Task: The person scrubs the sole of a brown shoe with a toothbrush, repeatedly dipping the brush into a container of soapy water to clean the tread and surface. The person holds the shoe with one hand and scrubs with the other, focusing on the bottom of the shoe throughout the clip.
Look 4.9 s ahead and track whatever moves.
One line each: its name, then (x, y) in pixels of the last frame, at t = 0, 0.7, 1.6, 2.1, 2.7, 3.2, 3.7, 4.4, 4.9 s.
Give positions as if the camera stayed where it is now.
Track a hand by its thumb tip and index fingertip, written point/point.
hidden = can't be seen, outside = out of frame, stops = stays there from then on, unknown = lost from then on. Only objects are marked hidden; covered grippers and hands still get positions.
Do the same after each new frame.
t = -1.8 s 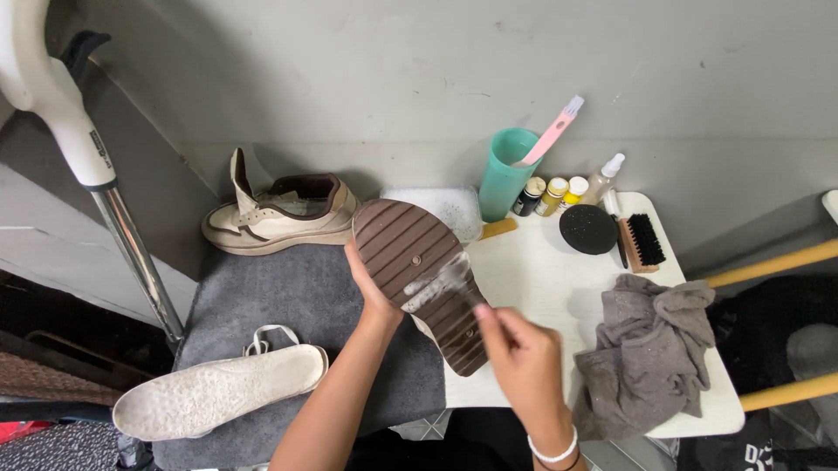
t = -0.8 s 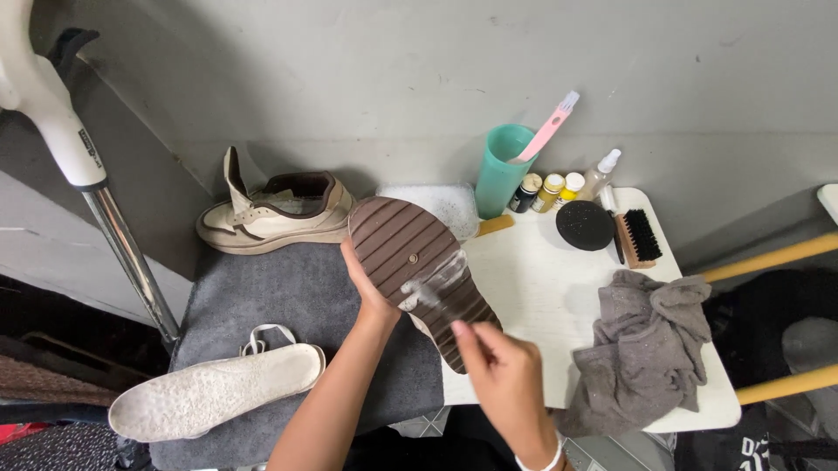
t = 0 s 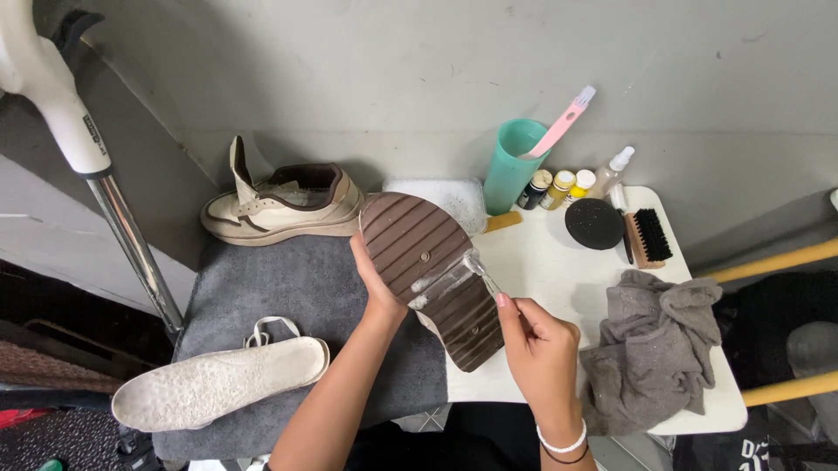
clear gray toothbrush: (492, 287) (484, 296) (484, 291) (505, 274) (498, 286) (482, 285) (483, 289) (472, 295) (438, 323)
right hand: (501, 301)/(517, 341) (495, 318)/(487, 340) (498, 310)/(490, 332) (516, 290)/(512, 326) (511, 297)/(503, 333) (496, 300)/(495, 337) (495, 307)/(489, 338) (483, 312)/(476, 341) (448, 334)/(458, 371)

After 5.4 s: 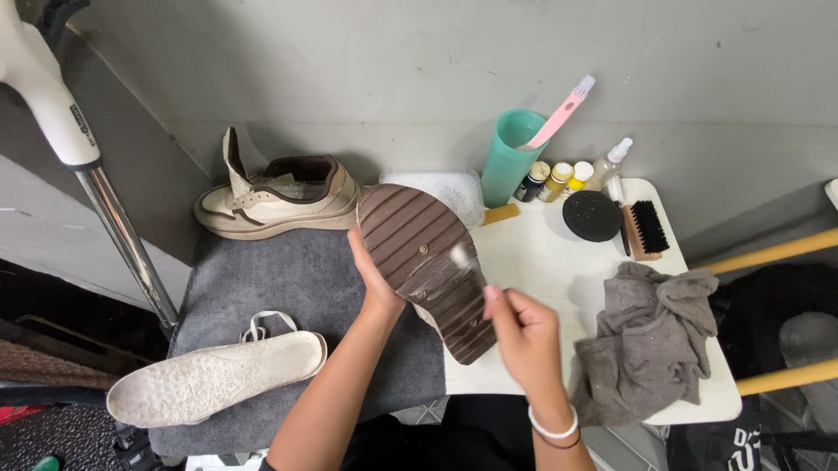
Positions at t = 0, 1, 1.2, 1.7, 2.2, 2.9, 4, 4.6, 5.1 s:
clear gray toothbrush: (479, 279) (458, 317) (498, 279) (481, 289) (452, 294) (531, 173) (516, 239) (534, 235) (544, 283)
left hand: (358, 222)/(388, 218) (355, 223)/(381, 213) (358, 221)/(387, 218) (356, 221)/(385, 213) (345, 216)/(377, 204) (353, 213)/(388, 204) (360, 213)/(391, 210) (352, 214)/(390, 203) (355, 218)/(382, 224)
right hand: (491, 294)/(488, 328) (471, 333)/(466, 361) (510, 295)/(507, 334) (493, 306)/(486, 335) (467, 302)/(457, 330) (548, 183)/(530, 198) (534, 248)/(528, 264) (552, 250)/(542, 259) (553, 308)/(536, 313)

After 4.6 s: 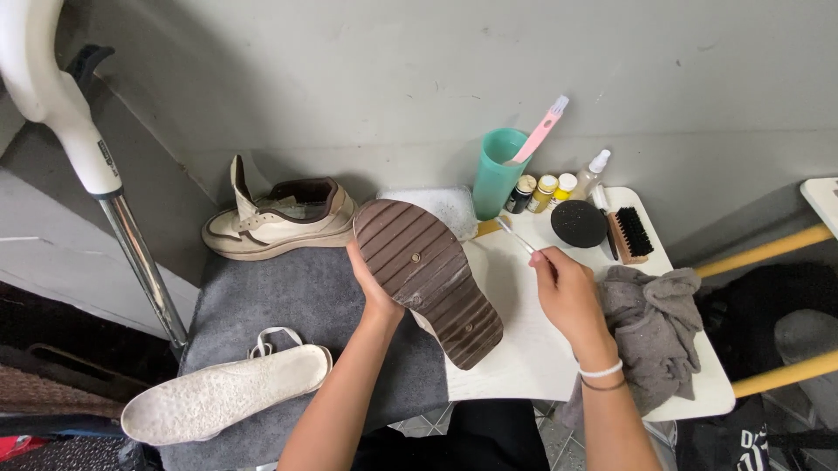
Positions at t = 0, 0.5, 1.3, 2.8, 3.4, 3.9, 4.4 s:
beige sneaker with brown ridged sole: (424, 276) (426, 279) (377, 306) (392, 312) (394, 313) (391, 312) (387, 310)
clear gray toothbrush: (522, 242) (534, 286) (505, 276) (459, 324) (463, 308) (435, 346) (430, 359)
left hand: (351, 229)/(386, 218) (354, 233)/(379, 237) (268, 316)/(312, 261) (303, 309)/(346, 264) (309, 312)/(346, 260) (304, 305)/(346, 262) (303, 303)/(344, 262)
right hand: (539, 255)/(531, 264) (544, 309)/(528, 315) (513, 291)/(498, 310) (478, 352)/(469, 327) (487, 325)/(472, 311) (454, 370)/(442, 349) (448, 381)/(434, 362)

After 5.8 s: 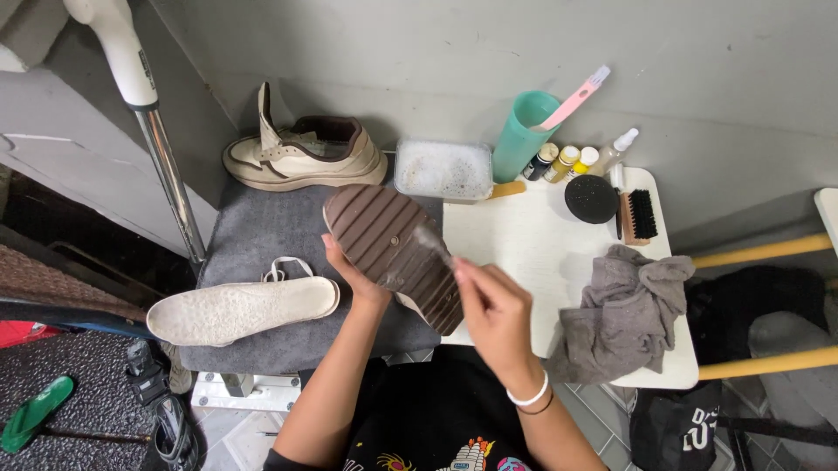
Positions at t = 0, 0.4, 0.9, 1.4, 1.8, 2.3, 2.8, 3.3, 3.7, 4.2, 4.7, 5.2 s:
beige sneaker with brown ridged sole: (398, 255) (402, 253) (404, 252) (403, 253) (394, 252) (400, 253) (397, 259) (403, 258) (404, 256) (401, 252) (401, 259) (397, 295)
clear gray toothbrush: (446, 256) (414, 287) (422, 272) (451, 253) (446, 270) (435, 294) (426, 300) (428, 307) (463, 271) (460, 271) (461, 274) (444, 301)
left hand: (325, 237)/(369, 205) (328, 235)/(370, 203) (332, 234)/(374, 203) (327, 231)/(372, 201) (319, 234)/(359, 198) (328, 232)/(371, 200) (340, 230)/(367, 194) (339, 239)/(367, 192) (343, 235)/(366, 193) (328, 229)/(364, 196) (326, 234)/(368, 204) (336, 267)/(382, 237)
right hand: (459, 275)/(453, 258) (425, 308)/(420, 288) (438, 291)/(432, 272) (465, 272)/(458, 255) (459, 291)/(451, 279) (447, 313)/(439, 299) (439, 317)/(428, 307) (441, 322)/(426, 312) (476, 291)/(466, 279) (473, 295)/(469, 274) (475, 297)/(472, 278) (458, 321)/(454, 296)

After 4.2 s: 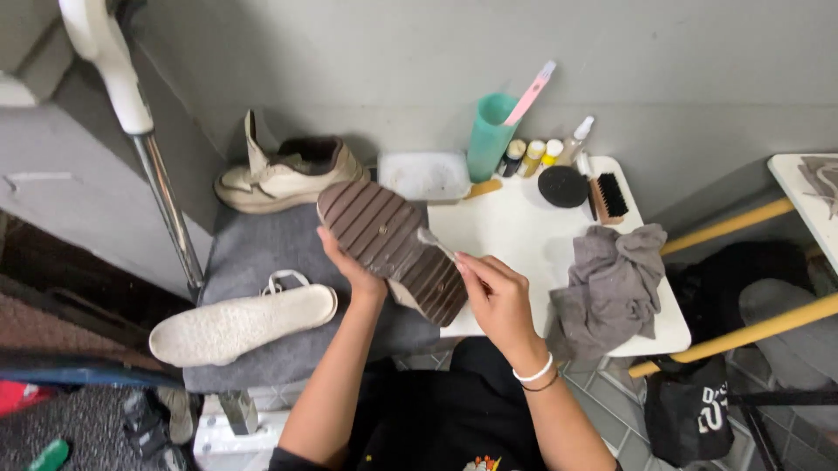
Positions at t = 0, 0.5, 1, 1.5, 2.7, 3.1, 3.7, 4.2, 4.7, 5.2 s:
beige sneaker with brown ridged sole: (392, 247) (392, 254) (392, 289) (402, 285) (400, 247) stops
clear gray toothbrush: (446, 251) (449, 253) (437, 288) (450, 253) (449, 259) (451, 253) (434, 262) (426, 264) (425, 264) (429, 255)
left hand: (320, 231)/(351, 200) (318, 236)/(355, 206) (331, 268)/(372, 238) (332, 265)/(361, 247) (341, 242)/(372, 210) stops
right hand: (462, 271)/(456, 252) (464, 273)/(458, 256) (453, 305)/(446, 282) (464, 267)/(460, 249) (457, 277)/(451, 269) (462, 270)/(459, 257) (442, 285)/(436, 275) (432, 285)/(430, 287) (433, 286)/(427, 282) (438, 275)/(430, 263)

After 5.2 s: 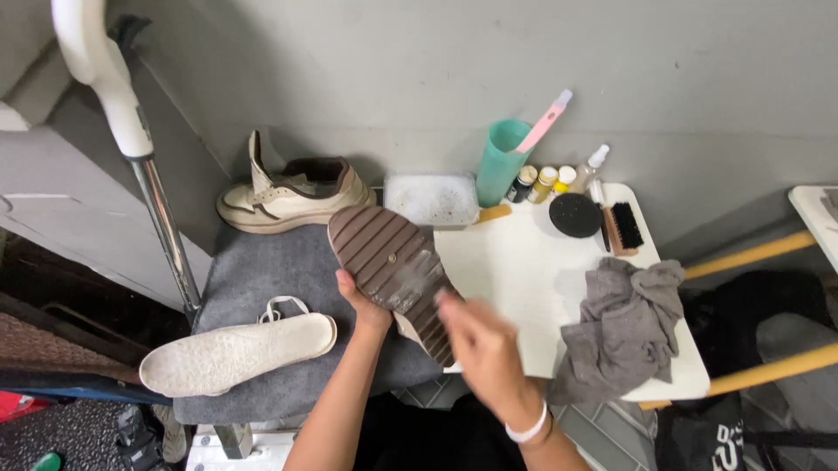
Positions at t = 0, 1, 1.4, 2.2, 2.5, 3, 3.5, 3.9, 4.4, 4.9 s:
beige sneaker with brown ridged sole: (397, 276) (397, 276) (407, 277) (422, 275) (421, 275) (431, 278) (427, 277) (418, 272) (409, 280) (407, 279)
clear gray toothbrush: (433, 293) (430, 309) (426, 279) (440, 268) (478, 276) (461, 249) (452, 262) (485, 264) (467, 292) (471, 289)
left hand: (338, 273)/(374, 235) (336, 273)/(373, 237) (350, 270)/(387, 242) (367, 244)/(404, 224) (373, 235)/(395, 221) (377, 242)/(401, 240) (373, 226)/(419, 212) (350, 233)/(389, 210) (340, 260)/(381, 236) (332, 264)/(374, 233)
right hand: (443, 316)/(434, 302) (450, 333)/(437, 314) (447, 299)/(440, 277) (465, 282)/(451, 272) (498, 295)/(485, 283) (487, 250)/(471, 246) (480, 260)/(466, 262) (498, 284)/(488, 270) (477, 317)/(472, 297) (481, 310)/(476, 292)

